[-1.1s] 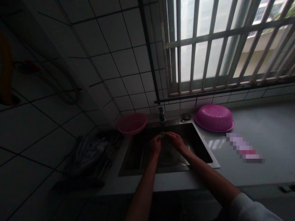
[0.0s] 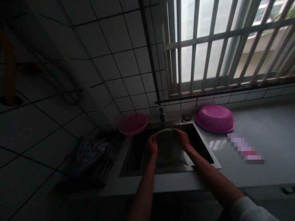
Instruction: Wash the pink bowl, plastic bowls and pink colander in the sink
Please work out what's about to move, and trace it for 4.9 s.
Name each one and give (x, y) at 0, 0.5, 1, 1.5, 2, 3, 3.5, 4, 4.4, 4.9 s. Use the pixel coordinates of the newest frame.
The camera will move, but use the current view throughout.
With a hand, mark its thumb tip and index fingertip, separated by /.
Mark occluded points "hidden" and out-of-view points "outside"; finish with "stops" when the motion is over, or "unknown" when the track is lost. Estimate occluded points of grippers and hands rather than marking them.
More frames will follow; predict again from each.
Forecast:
green dishcloth: (175, 131) (179, 132) (180, 131) (180, 131) (179, 131) (171, 132) (170, 132) (170, 136) (179, 132) (179, 132)
left hand: (156, 137)/(157, 134) (154, 137)/(155, 135) (153, 136)/(155, 134) (154, 137)/(155, 135) (154, 136)/(155, 135) (159, 138)/(160, 135) (158, 137)/(160, 134) (162, 141)/(164, 135) (157, 138)/(157, 135) (155, 137)/(155, 134)
right hand: (175, 134)/(171, 130) (177, 133)/(174, 129) (178, 133)/(175, 128) (178, 133)/(174, 129) (178, 133)/(174, 128) (175, 136)/(169, 131) (176, 135)/(170, 130) (174, 139)/(168, 135) (178, 134)/(175, 129) (179, 133)/(177, 128)

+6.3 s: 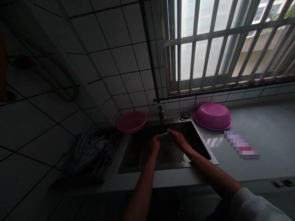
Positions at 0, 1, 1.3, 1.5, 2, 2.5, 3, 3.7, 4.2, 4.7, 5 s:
green dishcloth: (170, 131) (168, 132) (177, 130) (168, 132) (168, 132) (171, 130) (169, 133) (178, 130) (178, 130) (177, 130) (171, 130)
left hand: (157, 140)/(160, 135) (158, 139)/(161, 134) (153, 137)/(154, 133) (157, 139)/(160, 134) (156, 139)/(159, 134) (155, 138)/(158, 133) (160, 138)/(163, 134) (153, 135)/(153, 133) (154, 135)/(154, 132) (152, 135)/(152, 132) (156, 136)/(157, 132)
right hand: (173, 135)/(168, 131) (173, 135)/(167, 131) (177, 132)/(174, 127) (172, 134)/(167, 130) (173, 134)/(167, 130) (174, 133)/(169, 128) (172, 136)/(166, 133) (177, 131)/(174, 127) (177, 130)/(173, 126) (177, 130)/(174, 126) (173, 132)/(169, 128)

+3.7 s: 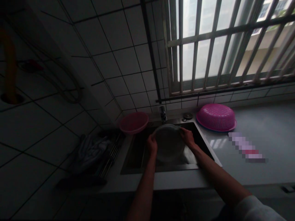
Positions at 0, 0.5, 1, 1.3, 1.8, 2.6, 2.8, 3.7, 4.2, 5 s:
green dishcloth: (181, 131) (180, 131) (180, 131) (173, 131) (175, 130) (176, 133) (175, 130) (177, 131) (182, 131) (179, 133)
left hand: (155, 136)/(155, 134) (156, 136)/(156, 133) (154, 135)/(154, 133) (158, 137)/(159, 133) (158, 137)/(159, 133) (160, 138)/(161, 134) (157, 136)/(159, 133) (158, 137)/(160, 134) (155, 136)/(156, 134) (158, 136)/(159, 137)

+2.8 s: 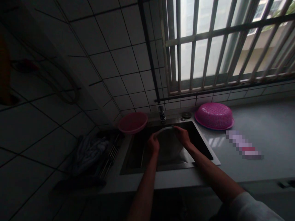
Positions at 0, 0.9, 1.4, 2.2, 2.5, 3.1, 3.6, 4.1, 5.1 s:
translucent plastic bowl: (169, 144) (170, 144) (168, 141) (170, 145) (161, 150) (163, 146) (165, 146) stops
green dishcloth: (175, 129) (177, 130) (181, 130) (178, 132) (166, 141) (181, 129) (168, 130) stops
left hand: (157, 136)/(158, 132) (158, 137)/(159, 133) (155, 135)/(156, 133) (158, 135)/(158, 136) (157, 134)/(157, 137) (163, 140)/(164, 139) (158, 132)/(160, 137) (151, 131)/(158, 139) (158, 133)/(160, 137)
right hand: (176, 131)/(173, 127) (177, 132)/(174, 128) (179, 131)/(178, 126) (178, 135)/(176, 131) (166, 144)/(164, 141) (184, 122)/(179, 126) (168, 138)/(165, 135) (169, 135)/(167, 133) (171, 134)/(168, 132)

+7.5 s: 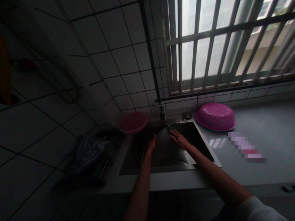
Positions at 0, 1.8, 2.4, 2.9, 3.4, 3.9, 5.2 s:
green dishcloth: (171, 130) (160, 134) (158, 143) (168, 134) (166, 132) (166, 133) (168, 129)
right hand: (170, 137)/(168, 131) (162, 150)/(158, 142) (161, 153)/(156, 148) (168, 137)/(167, 133) (166, 139)/(164, 133) (167, 138)/(165, 131) (169, 135)/(168, 129)

